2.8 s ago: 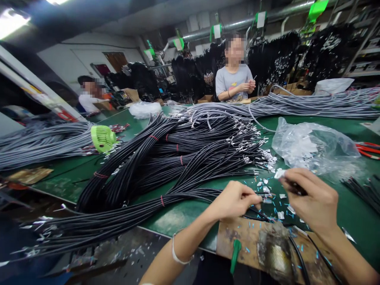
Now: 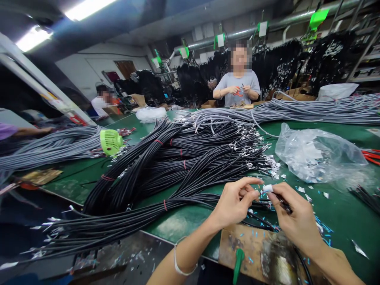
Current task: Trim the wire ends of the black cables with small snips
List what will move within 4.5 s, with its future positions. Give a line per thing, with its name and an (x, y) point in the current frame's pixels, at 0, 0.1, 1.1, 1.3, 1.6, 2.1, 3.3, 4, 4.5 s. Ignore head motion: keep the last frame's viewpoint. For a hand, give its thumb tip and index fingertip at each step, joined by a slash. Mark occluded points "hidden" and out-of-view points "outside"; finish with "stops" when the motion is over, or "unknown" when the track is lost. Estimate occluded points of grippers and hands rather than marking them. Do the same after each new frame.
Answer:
small dark snips: (285, 205) (285, 203) (288, 202) (286, 200) (285, 200) (289, 201) (291, 193) (295, 195) (292, 208)
left hand: (260, 193)/(264, 185) (260, 193)/(264, 184) (257, 193)/(263, 189) (258, 194)/(265, 192) (257, 192)/(262, 189) (260, 194)/(261, 190) (258, 194)/(260, 195) (259, 194)/(260, 193) (256, 190)/(258, 189)
right hand: (269, 196)/(265, 194) (268, 194)/(264, 194) (267, 196)/(266, 201) (268, 196)/(269, 205) (268, 194)/(268, 201) (269, 194)/(268, 187) (271, 190)/(271, 183) (270, 191)/(271, 183) (274, 200)/(272, 186)

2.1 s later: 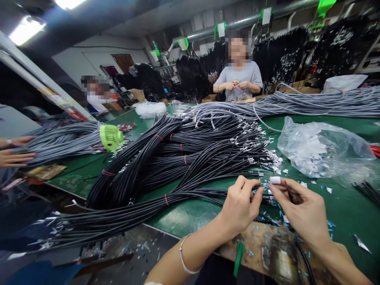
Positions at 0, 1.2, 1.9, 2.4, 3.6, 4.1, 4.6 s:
small dark snips: (292, 196) (295, 188) (299, 191) (295, 203) stops
left hand: (262, 190)/(263, 185) (260, 190)/(262, 190) (261, 190)/(262, 188) (258, 185)/(260, 184) stops
right hand: (272, 189)/(271, 182) (274, 186)/(273, 178) (272, 187)/(273, 178) (276, 195)/(275, 182) (269, 191)/(263, 186) (269, 192)/(263, 186) (270, 193)/(266, 188)

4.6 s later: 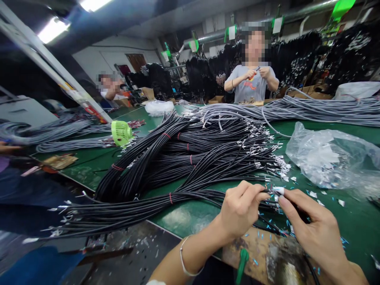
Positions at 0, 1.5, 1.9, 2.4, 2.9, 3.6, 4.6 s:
small dark snips: (303, 215) (300, 196) (300, 198) (293, 194) (298, 200) (307, 209) (313, 207)
black cable with exposed wire ends: (262, 194) (258, 195) (257, 199) (258, 197) (255, 196) (258, 197) (262, 202)
left hand: (265, 193)/(267, 191) (265, 192)/(268, 201) (269, 197)/(268, 204) (270, 195)/(270, 202) (266, 192)/(268, 207) (270, 195)/(272, 208) (269, 195)/(264, 217)
right hand: (279, 201)/(275, 195) (280, 195)/(283, 199) (275, 198)/(279, 197) (275, 193)/(279, 196) unknown

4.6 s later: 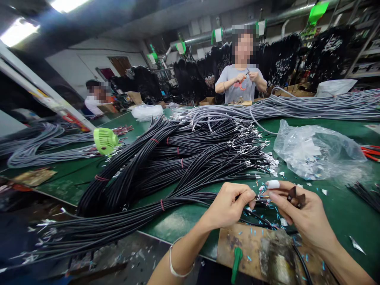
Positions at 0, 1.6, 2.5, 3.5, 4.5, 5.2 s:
small dark snips: (296, 199) (290, 203) (294, 188) (290, 207) (289, 207) (292, 205)
black cable with exposed wire ends: (251, 199) (247, 197) (249, 197) (244, 193) (247, 195) (244, 195)
left hand: (256, 191)/(253, 213) (253, 192)/(256, 195) (270, 204)/(258, 206) (256, 193)/(259, 190) (255, 192)/(256, 192) (254, 191)/(256, 197)
right hand: (271, 194)/(266, 185) (265, 195)/(268, 184) (267, 194)/(269, 187) (270, 197)/(260, 189) (267, 195)/(257, 193) (269, 196)/(268, 194)

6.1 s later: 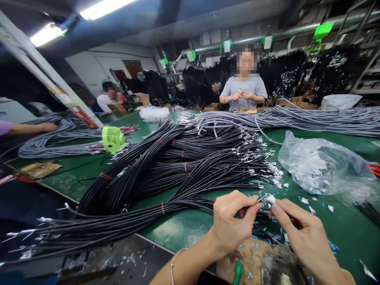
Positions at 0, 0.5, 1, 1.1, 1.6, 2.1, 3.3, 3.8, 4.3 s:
small dark snips: (294, 222) (294, 221) (296, 211) (300, 210) (288, 203) (291, 198) (284, 199) (288, 199) hidden
left hand: (258, 203)/(260, 203) (253, 202)/(261, 206) (260, 203)/(261, 209) (262, 206)/(262, 209) (261, 206)/(265, 205) (260, 205)/(262, 207) (263, 205)/(262, 211) stops
right hand: (270, 210)/(263, 203) (270, 210)/(263, 204) (273, 206)/(272, 206) (273, 206)/(274, 207) (268, 203)/(272, 206) (280, 192)/(284, 199) (270, 198)/(274, 203) (269, 200)/(269, 202) unknown

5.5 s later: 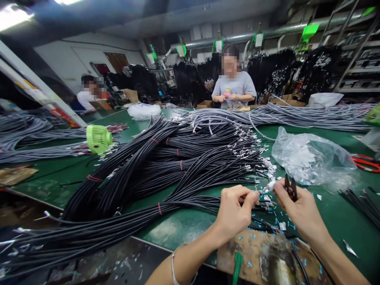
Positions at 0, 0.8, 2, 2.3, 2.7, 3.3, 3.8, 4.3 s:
small dark snips: (290, 188) (293, 197) (298, 195) (293, 198) (285, 221) (298, 200) (297, 218) (304, 201)
black cable with exposed wire ends: (247, 198) (251, 202) (249, 199) (250, 201) (254, 205) (250, 201) stops
left hand: (256, 191)/(259, 205) (259, 199)/(262, 201) (257, 195)/(260, 211) (260, 198)/(262, 204) stops
right hand: (277, 185)/(275, 191) (274, 192)/(273, 193) (275, 190)/(276, 196) (270, 196)/(271, 200) (272, 208)/(267, 204) (272, 194)/(273, 187) (273, 204)/(273, 197) (274, 195)/(277, 185)

